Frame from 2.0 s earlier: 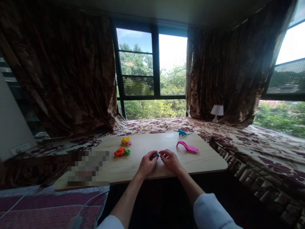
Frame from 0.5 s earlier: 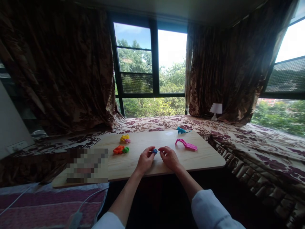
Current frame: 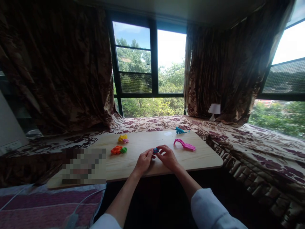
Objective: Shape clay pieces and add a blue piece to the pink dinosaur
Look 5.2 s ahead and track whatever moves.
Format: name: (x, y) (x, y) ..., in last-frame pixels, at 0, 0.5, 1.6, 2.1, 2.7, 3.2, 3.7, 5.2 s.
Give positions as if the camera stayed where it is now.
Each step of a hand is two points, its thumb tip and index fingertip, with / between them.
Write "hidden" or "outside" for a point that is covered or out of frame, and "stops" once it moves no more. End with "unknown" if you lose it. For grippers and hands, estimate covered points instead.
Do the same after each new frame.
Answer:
small blue clay piece: (156, 151) (190, 140) (177, 152) stops
pink clay dinosaur: (185, 145) (185, 145) (183, 143) (146, 156) (146, 159) (148, 157) stops
left hand: (154, 151)/(156, 150) (154, 151)/(156, 151) (162, 149)/(165, 145) (145, 156)/(146, 152) (148, 161)/(148, 157) (151, 163)/(150, 159) (148, 161)/(151, 158) (147, 159)/(148, 160)
right hand: (157, 152)/(157, 149) (191, 140)/(190, 138) (184, 141)/(184, 140) (148, 160)/(150, 158) (154, 162)/(150, 159) (151, 165)/(150, 163) (148, 154)/(147, 152) (151, 156)/(152, 156)

